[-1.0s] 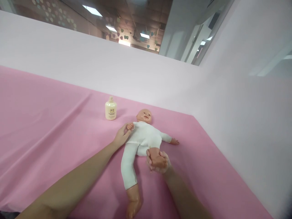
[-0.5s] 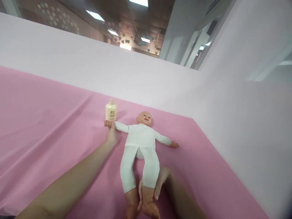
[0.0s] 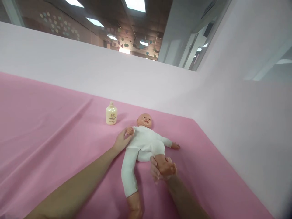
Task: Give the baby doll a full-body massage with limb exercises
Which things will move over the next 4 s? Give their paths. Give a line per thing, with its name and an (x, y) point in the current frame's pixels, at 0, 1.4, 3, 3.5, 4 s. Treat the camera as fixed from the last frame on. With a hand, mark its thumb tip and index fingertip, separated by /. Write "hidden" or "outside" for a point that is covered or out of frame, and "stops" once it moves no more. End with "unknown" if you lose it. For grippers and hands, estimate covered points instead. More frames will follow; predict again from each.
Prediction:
left hand: (133, 134)/(132, 127) (132, 132)/(131, 126) (137, 140)/(140, 134) (120, 125)/(118, 121) (125, 127)/(123, 122)

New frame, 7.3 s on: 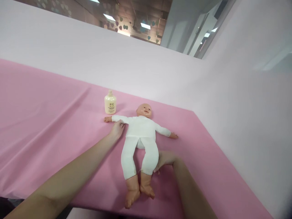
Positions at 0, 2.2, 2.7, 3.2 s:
left hand: (122, 120)/(123, 118) (126, 143)/(128, 150) unknown
right hand: (154, 173)/(149, 169) (155, 133)/(157, 126) (169, 128)/(172, 123) (168, 129)/(174, 124)

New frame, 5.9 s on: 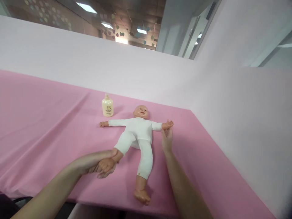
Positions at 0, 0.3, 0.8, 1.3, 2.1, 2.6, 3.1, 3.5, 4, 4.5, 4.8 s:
left hand: (117, 149)/(114, 159) (133, 130)/(129, 143) (118, 153)/(113, 173) (111, 157)/(110, 169) (124, 146)/(116, 165) (114, 161)/(108, 179) (138, 137)/(133, 150) (128, 145)/(123, 164) (117, 159)/(114, 176) (135, 135)/(129, 149) (130, 140)/(126, 155)
right hand: (162, 128)/(168, 120) (151, 134)/(151, 127) (162, 127)/(167, 121) (166, 127)/(172, 123) (159, 128)/(161, 121) (169, 129)/(172, 127) (150, 132)/(151, 126) (160, 128)/(164, 121) unknown

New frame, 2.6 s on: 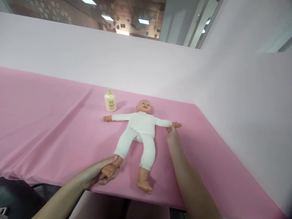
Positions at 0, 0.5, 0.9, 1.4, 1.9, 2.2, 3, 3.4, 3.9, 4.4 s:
left hand: (117, 154)/(113, 170) (141, 130)/(136, 143) (131, 139)/(126, 156) (120, 151)/(118, 167) (137, 129)/(132, 142) (132, 133)/(129, 148) (122, 145)/(120, 160) (138, 131)/(134, 144) (119, 150)/(117, 165) (124, 139)/(123, 151)
right hand: (173, 124)/(175, 121) (153, 127)/(154, 121) (162, 122)/(167, 115) unknown

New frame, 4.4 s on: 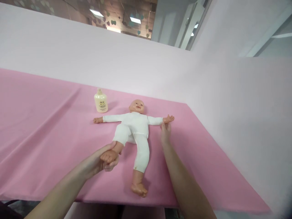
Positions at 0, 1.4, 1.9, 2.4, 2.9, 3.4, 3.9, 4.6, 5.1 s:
left hand: (117, 141)/(115, 154) (115, 144)/(112, 159) (133, 130)/(133, 144) unknown
right hand: (162, 122)/(166, 117) (161, 122)/(165, 116) (145, 128)/(145, 122) (162, 121)/(165, 117) (158, 122)/(163, 116) (146, 128)/(147, 122) (163, 122)/(164, 119) (149, 126)/(150, 120) (154, 123)/(157, 117)

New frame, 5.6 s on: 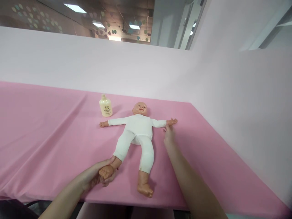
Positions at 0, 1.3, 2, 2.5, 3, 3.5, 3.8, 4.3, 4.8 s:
left hand: (117, 155)/(119, 168) (116, 158)/(120, 173) (132, 134)/(135, 146) (122, 150)/(122, 167) (123, 163)/(122, 176) (124, 150)/(123, 158) (158, 124)/(156, 127) (170, 124)/(165, 127) (169, 122)/(166, 128)
right hand: (166, 123)/(167, 120) (168, 123)/(168, 121) (149, 129)/(149, 124) (163, 122)/(164, 119) (166, 121)/(166, 119) (165, 122)/(170, 119) (171, 121)/(167, 119) (160, 124)/(161, 122) (167, 123)/(162, 124)

